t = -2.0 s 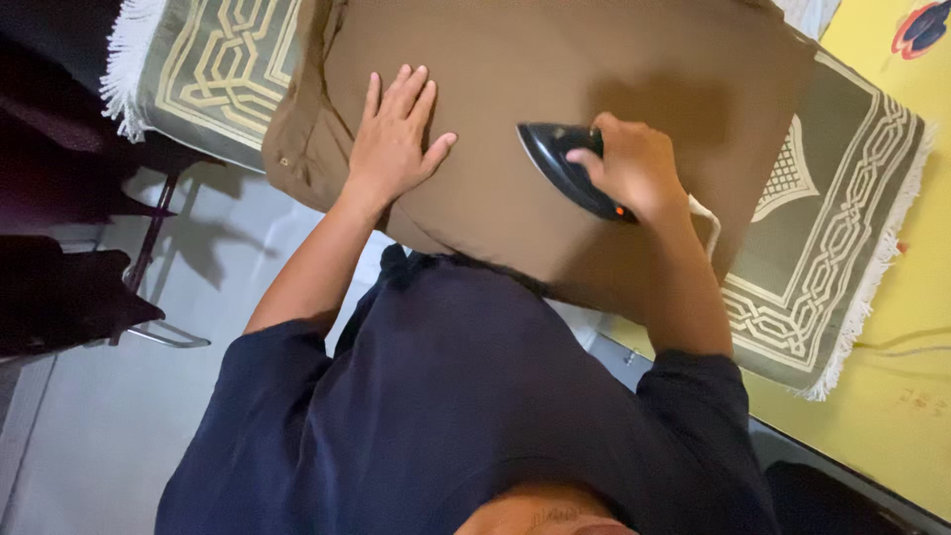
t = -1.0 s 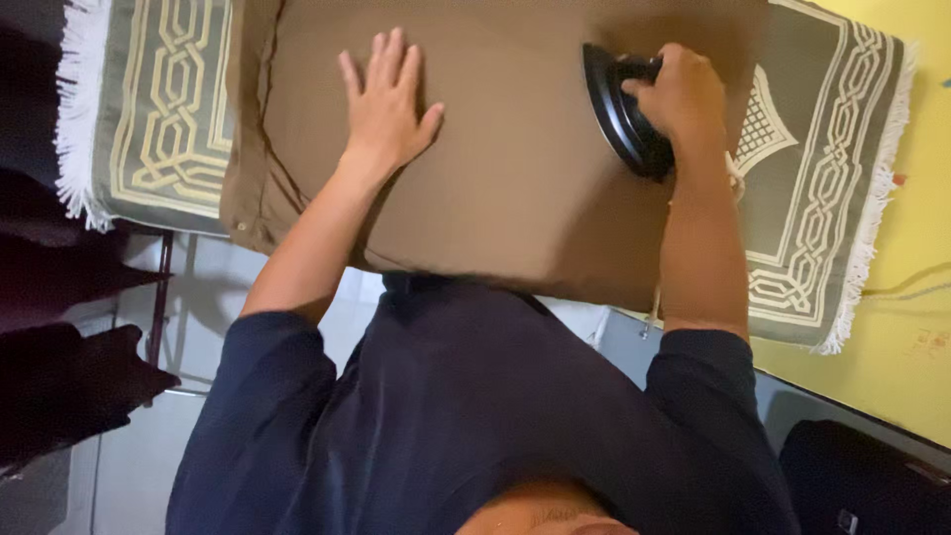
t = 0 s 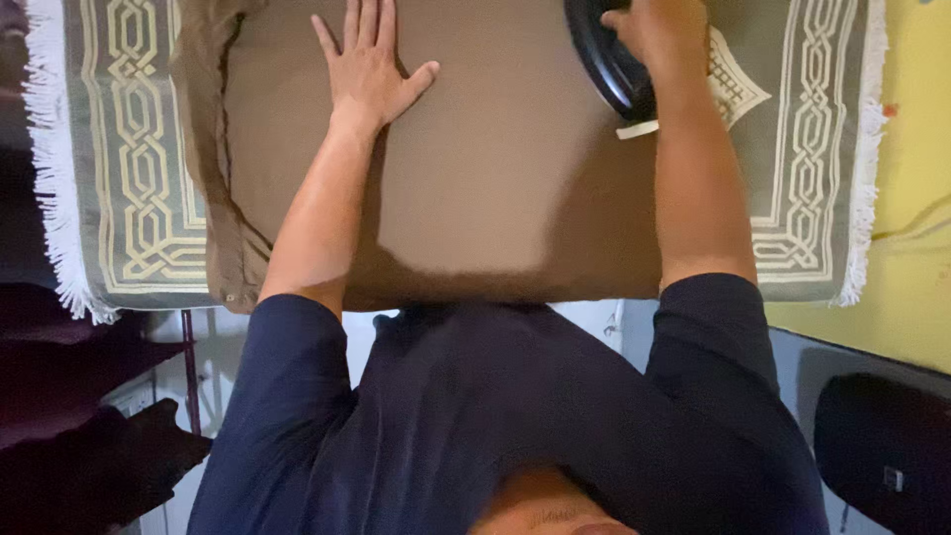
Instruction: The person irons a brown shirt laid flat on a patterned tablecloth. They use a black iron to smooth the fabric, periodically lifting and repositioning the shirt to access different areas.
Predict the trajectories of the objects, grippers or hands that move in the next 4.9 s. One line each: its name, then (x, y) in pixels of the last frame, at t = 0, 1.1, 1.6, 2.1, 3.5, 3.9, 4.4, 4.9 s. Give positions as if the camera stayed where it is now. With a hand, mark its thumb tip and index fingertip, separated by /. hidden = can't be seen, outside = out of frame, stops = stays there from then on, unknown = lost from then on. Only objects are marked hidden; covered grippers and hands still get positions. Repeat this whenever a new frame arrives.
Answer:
black clothes iron: (612, 52) hidden (677, 69) (681, 62) (461, 124) (396, 108) (328, 104) (286, 147)
left hand: (432, 67)/outside (531, 89)/(516, 37) (526, 105)/(522, 73) (382, 148)/(347, 97) (314, 207)/(277, 168) (304, 223)/(270, 186) (287, 227)/(261, 201) (201, 205)/(133, 183)

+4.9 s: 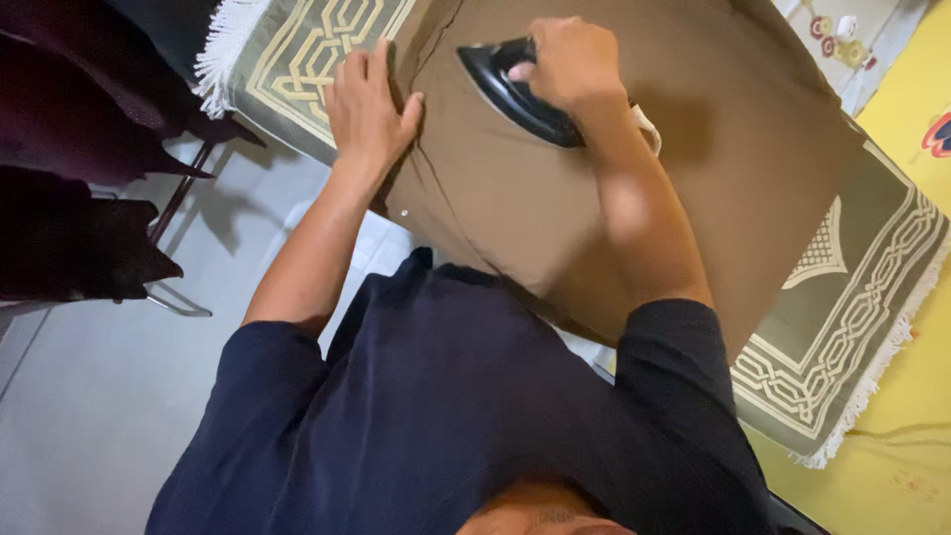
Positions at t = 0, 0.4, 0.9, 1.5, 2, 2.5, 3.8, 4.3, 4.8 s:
black clothes iron: (520, 92) (565, 39) (501, 106) (603, 256) (675, 188) (717, 267) (820, 214) (814, 228) (808, 242)
left hand: (419, 98)/(383, 41) (416, 82)/(392, 65) (399, 71)/(375, 69) (391, 64)/(361, 36) (577, 146)/(571, 79) (638, 172)/(647, 103) (701, 278)/(718, 233) stops
right hand: (515, 72)/(537, 49) outside (492, 84)/(521, 61) (600, 250)/(628, 241) (687, 154)/(717, 155) (731, 243)/(761, 250) (852, 183)/(883, 189) unknown

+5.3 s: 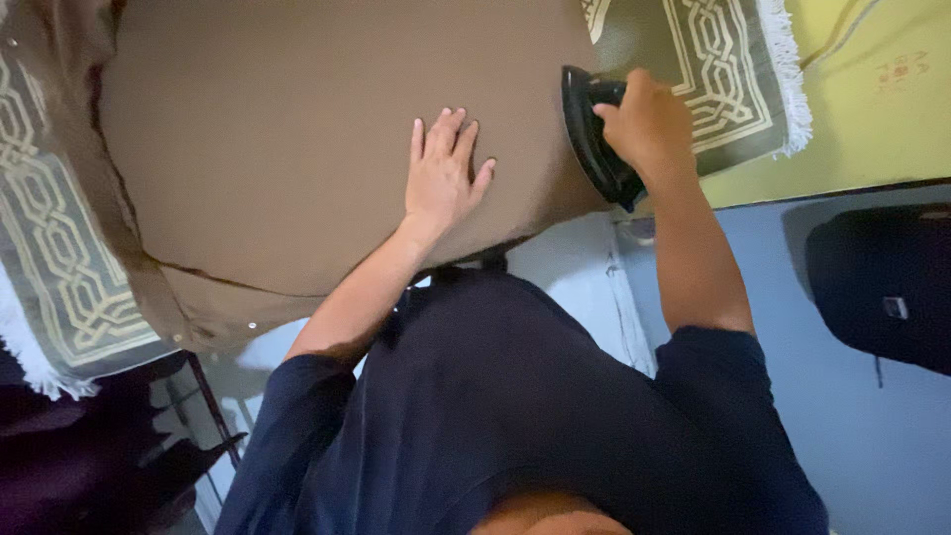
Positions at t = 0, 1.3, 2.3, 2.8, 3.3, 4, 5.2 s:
black clothes iron: (602, 134) outside outside (355, 58) (283, 133) (212, 195) (410, 149)
left hand: (489, 167)/(471, 124) (486, 163)/(471, 125) (321, 195)/(274, 166) (230, 224)/(201, 203) (199, 251)/(173, 232) (133, 246)/(99, 235) (293, 195)/(242, 161)
right hand: (599, 106)/(632, 94) outside outside (331, 43)/(333, 3) (263, 130)/(254, 97) (185, 189)/(183, 156) (392, 126)/(413, 102)

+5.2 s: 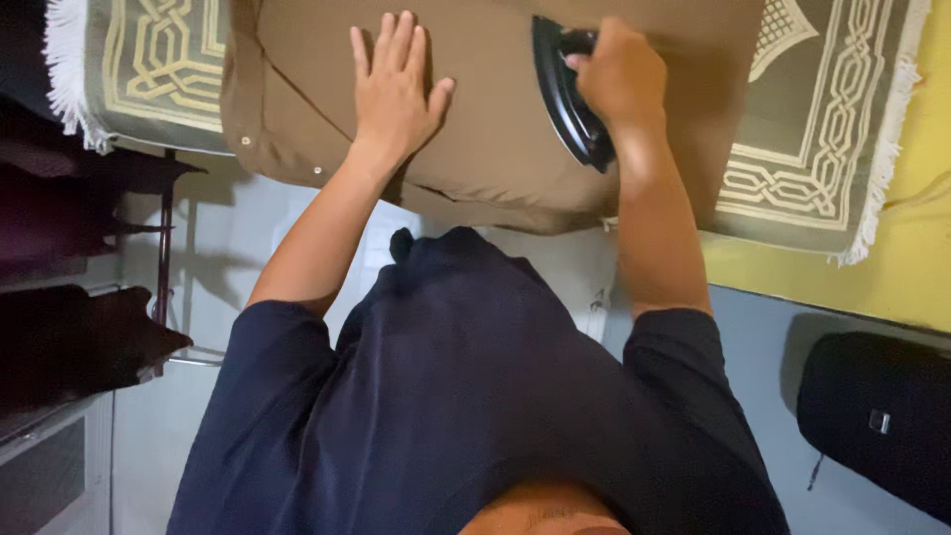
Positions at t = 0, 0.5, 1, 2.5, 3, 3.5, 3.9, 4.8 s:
black clothes iron: (574, 91) (646, 107) (564, 65) hidden hidden (684, 76) (653, 125) (596, 168)
left hand: (448, 85)/(417, 29) (548, 205)/(569, 150) (522, 184)/(526, 175) (606, 144)/(617, 124) (593, 137)/(603, 116) (585, 126)/(587, 101) (473, 81)/(467, 43) (356, 66)/(346, 32)
right hand: (571, 60)/(602, 46) (651, 74)/(693, 54) (563, 43)/(591, 20) unknown

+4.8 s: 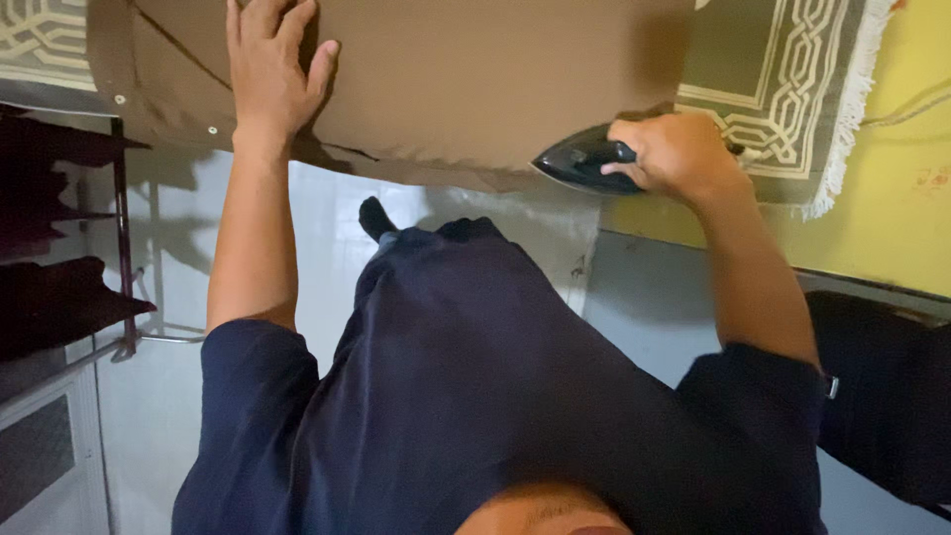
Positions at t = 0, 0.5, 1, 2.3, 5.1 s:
black clothes iron: (600, 160) (431, 135) (514, 129) outside hidden
left hand: (327, 53)/(311, 13) (301, 37)/(284, 6) (268, 32)/outside (267, 51)/outside outside
right hand: (602, 170)/(617, 140) (430, 138)/(447, 107) (509, 132)/(533, 106) outside unknown

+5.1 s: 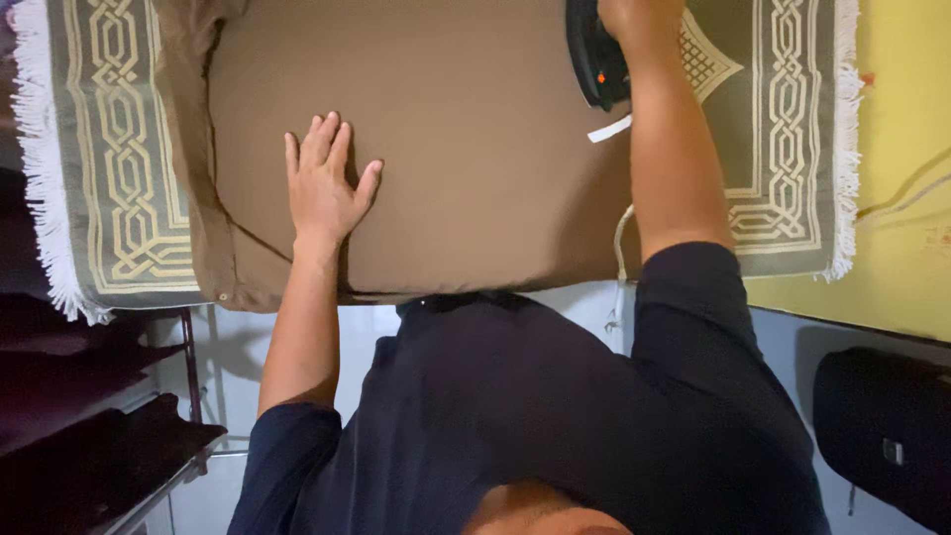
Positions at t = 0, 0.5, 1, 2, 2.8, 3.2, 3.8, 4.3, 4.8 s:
black clothes iron: hidden hidden (670, 95) (512, 116) (392, 209) (486, 176) (610, 209) (667, 176) (665, 181)
left hand: (376, 164)/(342, 124) (379, 167)/(345, 128) (373, 167)/(337, 127) (306, 211)/(288, 179) (239, 186)/(222, 146) (250, 166)/(227, 145) (474, 180)/(440, 128) (529, 209)/(505, 150) (582, 232)/(589, 197)

